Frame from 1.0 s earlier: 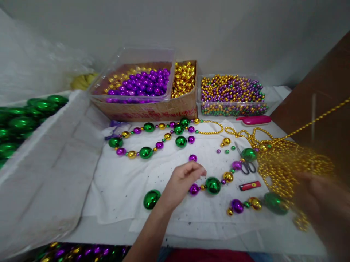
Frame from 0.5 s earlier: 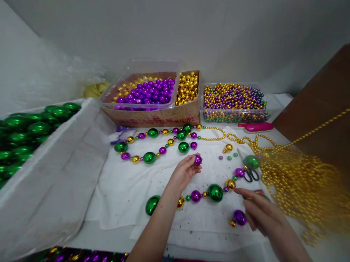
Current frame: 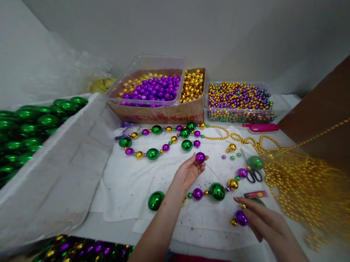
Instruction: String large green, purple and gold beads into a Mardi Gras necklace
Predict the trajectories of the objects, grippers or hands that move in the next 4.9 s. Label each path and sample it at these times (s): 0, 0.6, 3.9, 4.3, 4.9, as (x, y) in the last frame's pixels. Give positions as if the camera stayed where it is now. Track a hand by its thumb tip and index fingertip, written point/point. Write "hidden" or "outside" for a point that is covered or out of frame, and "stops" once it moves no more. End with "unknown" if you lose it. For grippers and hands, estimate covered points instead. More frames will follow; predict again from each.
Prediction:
large purple bead: (200, 157) (201, 158) outside (269, 176) (248, 188)
small green bead: (232, 158) (232, 158) (237, 155) (230, 153) (219, 150)
long beading needle: (219, 179) (219, 179) outside (256, 160) (236, 173)
left hand: (197, 155)/(202, 156) (197, 155)/(204, 155) (234, 160)/(236, 162) (234, 152)/(236, 151) (217, 149)/(219, 150)
right hand: (245, 207)/(235, 199) (244, 208)/(235, 200) outside (277, 187)/(272, 192) (256, 196)/(252, 201)

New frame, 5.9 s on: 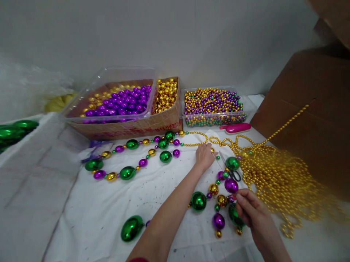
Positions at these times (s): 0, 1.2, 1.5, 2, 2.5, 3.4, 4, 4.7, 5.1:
large purple bead: (231, 186) (220, 201) (218, 204) (218, 203) (219, 205) (214, 201) (213, 220) (212, 212) (211, 215)
small green bead: (226, 175) (212, 190) (209, 193) (209, 191) (210, 193) (206, 190) (209, 196) (212, 203) (212, 205)
large gold bead: (212, 151) (188, 166) (188, 166) (188, 167) (188, 167) (198, 183) (219, 222) (220, 207) (220, 212)
small purple bead: (203, 163) (203, 163) (203, 163) (203, 163) (203, 163) hidden hidden (201, 162) (196, 166)
long beading needle: (224, 173) (208, 185) (206, 189) (206, 189) (207, 190) (201, 187) (205, 179) (211, 182) (207, 185)
left hand: (219, 152)/(214, 148) (186, 164)/(191, 163) (185, 164)/(188, 164) (185, 167)/(187, 165) (185, 167)/(186, 165) (191, 174)/(197, 176) (196, 164)/(205, 160) (199, 164)/(200, 160) (194, 167)/(195, 164)
right hand: (236, 194)/(234, 198) (228, 211)/(227, 216) (225, 213)/(224, 219) (226, 213)/(224, 218) (227, 214)/(224, 219) (222, 212)/(221, 209) (216, 195)/(212, 202) (224, 205)/(221, 197) (222, 213)/(218, 202)

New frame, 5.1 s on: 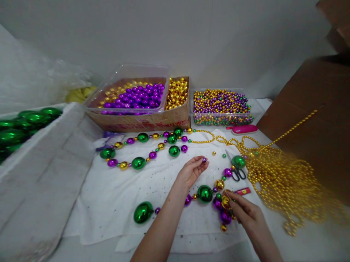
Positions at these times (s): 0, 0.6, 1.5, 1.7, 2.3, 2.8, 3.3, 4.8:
large purple bead: (218, 204) (217, 204) (217, 205) (216, 205) (215, 208) (215, 207) (214, 210) (222, 219)
small green bead: (219, 196) (219, 196) hidden hidden hidden hidden (211, 215) (211, 208)
large gold bead: (226, 202) (226, 202) hidden hidden (219, 209) (219, 215) (218, 221) (217, 209)
small purple bead: (205, 160) (205, 162) (219, 194) (219, 191) (217, 200) (216, 208) (216, 208) (218, 197)
large green bead: (174, 151) (174, 151) (177, 156) (178, 157) (188, 158) (189, 161) (188, 162) (209, 185)
long beading needle: (215, 178) (215, 178) (209, 179) (212, 175) (206, 181) (202, 186) (204, 187) (207, 178)
left hand: (203, 161)/(203, 158) (205, 164)/(204, 160) (182, 158)/(179, 151) (184, 159)/(180, 152) (183, 157)/(189, 155) (186, 161)/(189, 159) (189, 164)/(187, 157) (201, 166)/(207, 170)
right hand: (230, 202)/(224, 193) (228, 201)/(222, 194) (223, 199)/(220, 199) (223, 200)/(220, 197) (222, 209)/(223, 215) (219, 213)/(222, 220) (219, 212)/(221, 221) (219, 200)/(221, 196)

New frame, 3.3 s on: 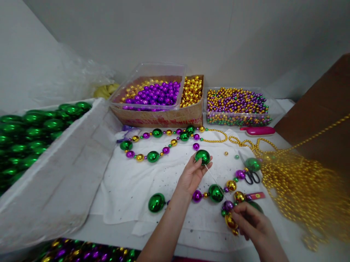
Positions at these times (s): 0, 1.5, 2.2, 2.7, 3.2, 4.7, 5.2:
large purple bead: (226, 208) (235, 218) (249, 233) (251, 234) (253, 235) hidden (210, 138)
small green bead: (224, 213) (224, 205) hidden hidden hidden hidden (227, 131)
large gold bead: (231, 220) (231, 208) (238, 220) (244, 232) (251, 218) hidden (242, 126)
small purple bead: (230, 207) (233, 195) hidden hidden hidden hidden (258, 126)
large green bead: (202, 158) (224, 182) (229, 215) (261, 223) (269, 211) hidden (276, 99)
small gold bead: (226, 154) (226, 154) (226, 154) (226, 154) (227, 152) (198, 234) (135, 147)
long beading needle: (217, 185) (221, 175) (238, 171) (241, 184) (266, 178) hidden hidden
partly strung bead necklace: (215, 193) (215, 193) (215, 193) (215, 193) (215, 193) (211, 204) (200, 199)
left hand: (203, 161)/(201, 153) (217, 163)/(223, 167) (243, 169)/(251, 176) (238, 163)/(244, 171) (231, 154)/(234, 152) (176, 220)/(192, 236) (129, 145)/(137, 150)
right hand: (232, 211)/(233, 220) (233, 199)/(235, 196) (235, 201)/(233, 204) (253, 201)/(247, 208) (265, 193)/(261, 197) unknown

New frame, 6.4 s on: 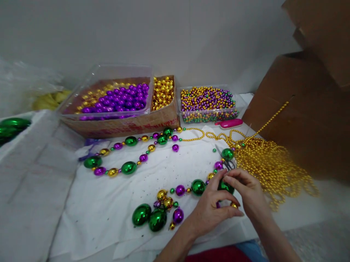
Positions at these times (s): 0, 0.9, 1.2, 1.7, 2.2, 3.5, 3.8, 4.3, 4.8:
large purple bead: (214, 223) (184, 242) stops
large green bead: (226, 187) (215, 207) stops
small gold bead: (234, 207) (190, 165) (184, 166) (187, 167) (217, 183) (215, 190) (215, 190) (215, 189) (212, 188)
large purple bead: (176, 148) (176, 148) (176, 148) (176, 148) (177, 150) (185, 157) (185, 157) (187, 158) (191, 161)
long beading needle: (225, 160) (207, 165) (205, 177) (206, 179) (207, 170) (203, 177) stops
left hand: (244, 215)/(242, 207) (188, 165)/(193, 161) (184, 165)/(187, 161) (187, 166)/(189, 162) (177, 150)/(181, 146) (179, 152)/(189, 156) (179, 153)/(189, 157) (183, 156)/(190, 158) (187, 158)/(193, 159)
right hand: (226, 178)/(227, 179) (228, 185)/(224, 183) (228, 196)/(223, 194) (227, 195)/(221, 194) (221, 188)/(219, 189) (220, 197)/(217, 198) (220, 197)/(218, 198) (219, 196)/(216, 197) (217, 196)/(214, 196)

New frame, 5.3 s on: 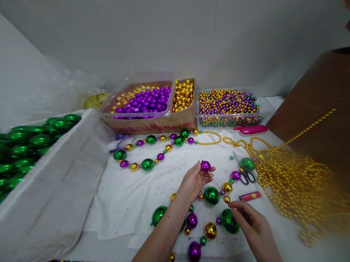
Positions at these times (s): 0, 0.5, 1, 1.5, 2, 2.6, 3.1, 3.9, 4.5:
small gold bead: (226, 199) (223, 200) (222, 197) (222, 194) (223, 190) (247, 191) (243, 194) (242, 197) (241, 199)
large purple bead: (205, 167) (202, 166) (201, 167) (200, 166) (211, 173) (246, 180) (238, 184) (237, 187) (235, 188)
small green bead: (231, 158) (231, 158) (231, 158) (231, 158) (231, 158) (235, 153) (214, 153) (211, 156) (211, 158)
long beading needle: (218, 185) (215, 187) (214, 185) (213, 182) (217, 182) (240, 167) (231, 176) (228, 177) (226, 179)
left hand: (201, 162)/(208, 166) (199, 162)/(202, 164) (199, 162)/(202, 166) (196, 163)/(199, 161) (206, 169)/(210, 166) (236, 161)/(236, 156) (212, 153)/(216, 152) (210, 157)/(211, 157) (209, 158)/(211, 158)
right hand: (231, 210)/(227, 208) (227, 211)/(224, 210) (228, 207)/(224, 206) (228, 204)/(224, 203) (226, 198)/(223, 198) (250, 197)/(247, 199) (248, 201)/(244, 204) (247, 205)/(245, 209) (245, 205)/(244, 211)

